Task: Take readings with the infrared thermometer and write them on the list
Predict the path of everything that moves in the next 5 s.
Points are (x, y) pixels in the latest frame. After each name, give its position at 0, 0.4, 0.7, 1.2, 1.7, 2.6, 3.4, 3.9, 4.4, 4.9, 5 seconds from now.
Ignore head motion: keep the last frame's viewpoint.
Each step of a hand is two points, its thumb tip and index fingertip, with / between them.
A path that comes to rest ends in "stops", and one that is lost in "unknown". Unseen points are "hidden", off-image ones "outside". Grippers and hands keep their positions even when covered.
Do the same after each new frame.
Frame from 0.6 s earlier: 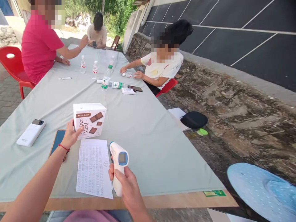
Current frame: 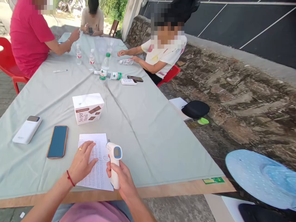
white and blue infrared thermometer: (115, 162) (118, 162) (124, 158) (132, 148) (110, 155) (112, 156) (133, 147) stops
black pen: (109, 142) (109, 142) (109, 142) (109, 142) hidden hidden (114, 151) (125, 154) (124, 146) stops
left hand: (94, 154)/(95, 142) (89, 156)/(87, 142) (90, 140)/(84, 128) (97, 138)/(96, 130) (96, 153)/(98, 148) (85, 120)/(75, 112) (104, 159)/(106, 150) (106, 159)/(106, 149) stops
right hand: (110, 161)/(108, 165) (114, 160)/(112, 163) (122, 154)/(119, 152) (128, 147)/(126, 144) (107, 152)/(105, 153) (107, 161)/(103, 165) (113, 149)/(111, 143) (114, 143)/(112, 139) (109, 142)/(109, 142) stops

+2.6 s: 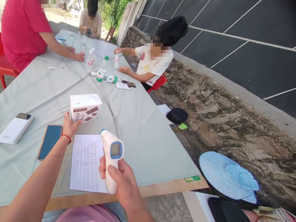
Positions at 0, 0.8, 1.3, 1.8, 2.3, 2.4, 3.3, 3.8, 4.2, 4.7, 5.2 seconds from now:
white and blue infrared thermometer: (112, 158) (127, 149) stops
black pen: hidden (109, 153) (121, 156) (119, 148) (118, 148) stops
left hand: (81, 121)/(70, 112) (99, 161)/(101, 152) stops
right hand: (107, 164)/(102, 168) (108, 150)/(106, 145) (110, 144)/(108, 140) (105, 144)/(104, 144) stops

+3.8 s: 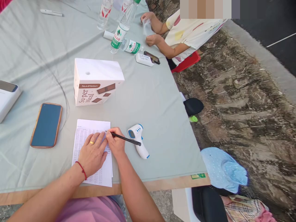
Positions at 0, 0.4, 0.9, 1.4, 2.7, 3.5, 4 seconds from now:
black pen: (124, 138) (126, 139) (125, 138) (126, 138) (125, 139) (127, 139) (127, 145)
right hand: (108, 132)/(108, 134) (110, 132)/(109, 133) (109, 132)/(109, 134) (110, 132)/(109, 134) (111, 132)/(110, 134) (111, 132)/(110, 134) (118, 131)/(115, 127)

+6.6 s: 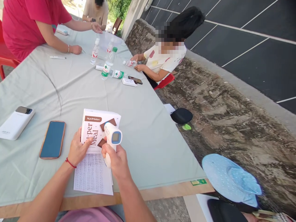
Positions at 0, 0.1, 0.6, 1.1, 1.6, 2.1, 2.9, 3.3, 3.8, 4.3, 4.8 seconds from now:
white and blue infrared thermometer: hidden (111, 142) (150, 154) (170, 160) (134, 141) (134, 147) stops
white Super Meal box: (99, 130) (99, 130) (99, 130) (86, 96) (91, 100) stops
left hand: (92, 136)/(89, 130) (92, 136)/(89, 130) (91, 137)/(86, 129) (85, 104)/(78, 99) (102, 153)/(104, 147) (102, 157)/(105, 152) stops

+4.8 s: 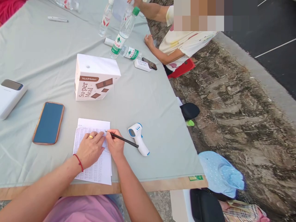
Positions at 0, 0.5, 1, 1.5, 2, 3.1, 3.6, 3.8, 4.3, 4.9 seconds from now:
white and blue infrared thermometer: (138, 138) (138, 138) (138, 138) (138, 138) (135, 132) (109, 133) (111, 130) (127, 133) (272, 177) (140, 130)
white Super Meal box: (96, 78) (96, 78) (96, 78) (96, 78) (93, 75) hidden hidden (93, 111) (92, 102) (92, 83)
black pen: (123, 139) (122, 139) (123, 139) (116, 143) (122, 139) stops
left hand: (102, 145)/(104, 140) (102, 146)/(104, 140) (102, 145)/(104, 140) (96, 142)/(98, 133) (87, 88)/(75, 75) unknown
right hand: (108, 133)/(107, 133) (108, 133)/(107, 134) (108, 133)/(108, 134) (118, 132)/(108, 126) (131, 136)/(131, 131) (102, 135)/(100, 140) (103, 130)/(100, 137) (111, 134)/(108, 141) (190, 159)/(162, 148) (128, 136)/(132, 130)

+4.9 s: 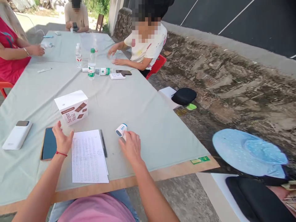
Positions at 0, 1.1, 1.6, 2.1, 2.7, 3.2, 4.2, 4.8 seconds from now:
white and blue infrared thermometer: (123, 132) (124, 139) stops
black pen: (104, 143) (110, 142) (106, 143) stops
left hand: (75, 131)/(64, 121) (99, 156)/(100, 147) stops
right hand: (119, 139)/(121, 133) (101, 141)/(102, 140) (100, 142)/(100, 144) (100, 142)/(100, 144) (99, 142)/(100, 144) (100, 142)/(100, 144) stops

